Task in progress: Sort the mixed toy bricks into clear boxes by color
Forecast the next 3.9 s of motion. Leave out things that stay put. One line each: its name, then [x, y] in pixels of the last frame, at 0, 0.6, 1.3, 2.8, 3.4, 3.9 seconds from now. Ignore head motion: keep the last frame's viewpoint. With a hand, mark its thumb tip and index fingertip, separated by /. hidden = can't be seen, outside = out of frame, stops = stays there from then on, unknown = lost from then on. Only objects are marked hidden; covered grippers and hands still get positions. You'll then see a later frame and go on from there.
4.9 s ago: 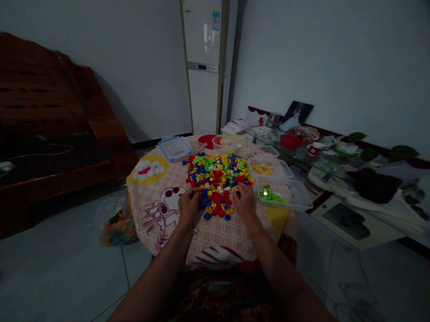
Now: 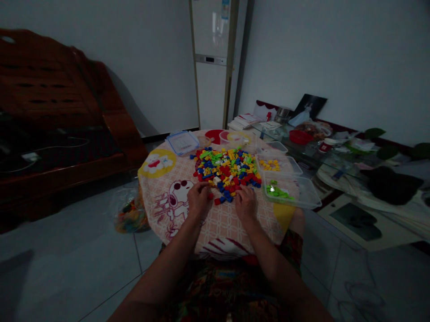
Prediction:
left hand: [207, 189]/[210, 185] [224, 198]/[224, 188] [211, 190]/[214, 188] [211, 192]/[214, 186] [208, 189]/[211, 182] [226, 200]/[225, 191]
right hand: [239, 195]/[234, 192] [246, 196]/[239, 192] stops

